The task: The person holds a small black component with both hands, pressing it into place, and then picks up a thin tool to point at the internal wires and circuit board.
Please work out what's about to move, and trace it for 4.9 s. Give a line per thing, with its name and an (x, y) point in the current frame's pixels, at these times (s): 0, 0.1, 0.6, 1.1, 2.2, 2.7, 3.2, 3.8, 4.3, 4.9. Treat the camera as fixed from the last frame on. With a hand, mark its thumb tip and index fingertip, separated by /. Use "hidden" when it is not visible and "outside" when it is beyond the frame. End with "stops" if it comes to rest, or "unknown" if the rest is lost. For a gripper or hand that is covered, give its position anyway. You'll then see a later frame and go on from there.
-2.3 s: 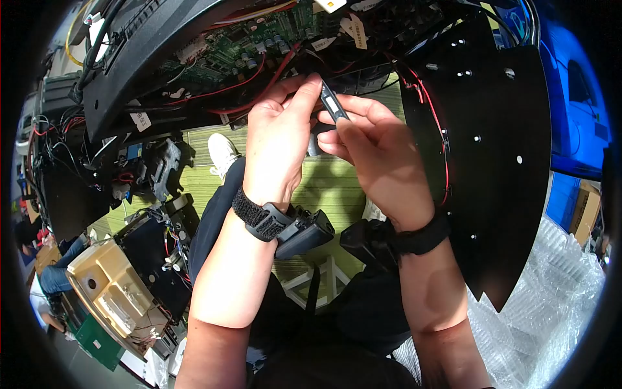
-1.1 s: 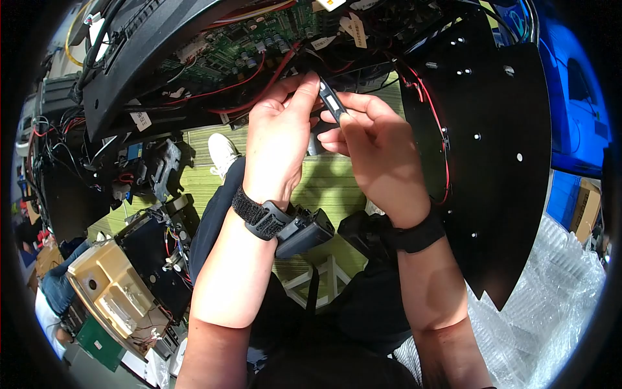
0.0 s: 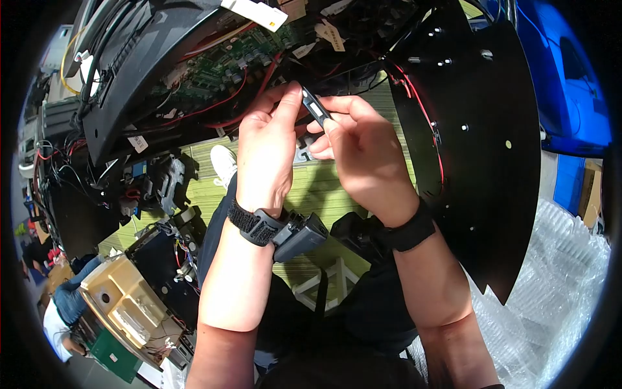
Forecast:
left hand: (293, 87)/(303, 88) (293, 87)/(303, 86) (294, 85)/(305, 94) (293, 84)/(307, 94) (297, 85)/(309, 94) (297, 84)/(308, 97) (296, 81)/(307, 96) (297, 84)/(311, 92) (297, 84)/(309, 91) (299, 84)/(314, 103)

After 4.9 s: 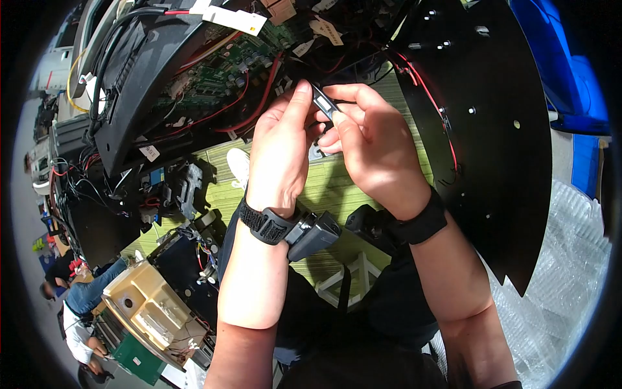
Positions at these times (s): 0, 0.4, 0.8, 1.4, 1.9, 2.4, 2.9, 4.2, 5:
left hand: (300, 82)/(317, 99) (298, 83)/(314, 98) (300, 83)/(317, 96) (298, 82)/(316, 93) (302, 82)/(316, 95) (299, 83)/(314, 94) (303, 84)/(306, 85) (313, 95)/(314, 89) (307, 91)/(315, 96)

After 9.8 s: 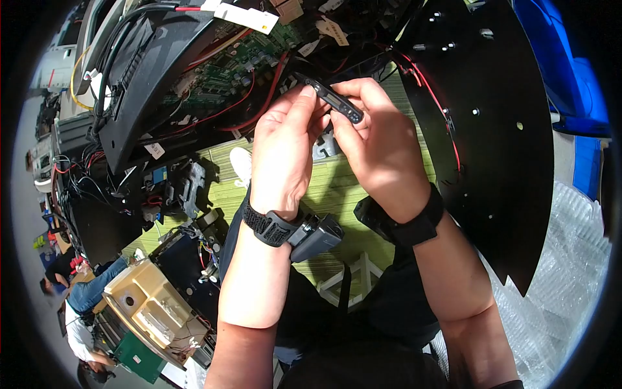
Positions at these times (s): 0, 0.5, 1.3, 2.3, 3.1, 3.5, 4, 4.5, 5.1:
right hand: (336, 117)/(339, 96) (343, 110)/(346, 91) (332, 107)/(337, 97) (326, 112)/(331, 105) (324, 109)/(331, 101) (323, 110)/(330, 100) stops

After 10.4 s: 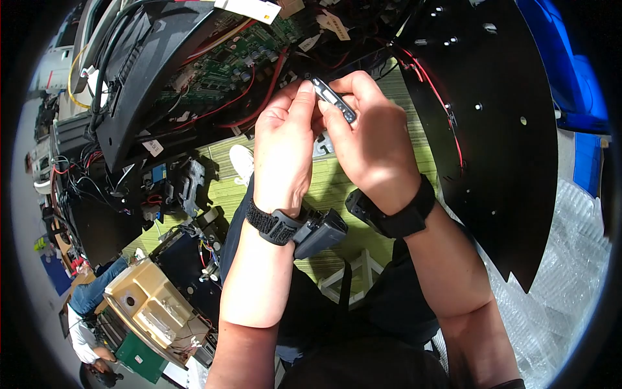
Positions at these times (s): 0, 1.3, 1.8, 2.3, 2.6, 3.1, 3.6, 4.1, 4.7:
right hand: (327, 102)/(336, 92) (323, 104)/(332, 96) (324, 103)/(333, 95) (325, 103)/(334, 94) (326, 103)/(334, 90) (327, 102)/(336, 91) (328, 101)/(338, 93) (328, 101)/(336, 96) (345, 110)/(333, 98)

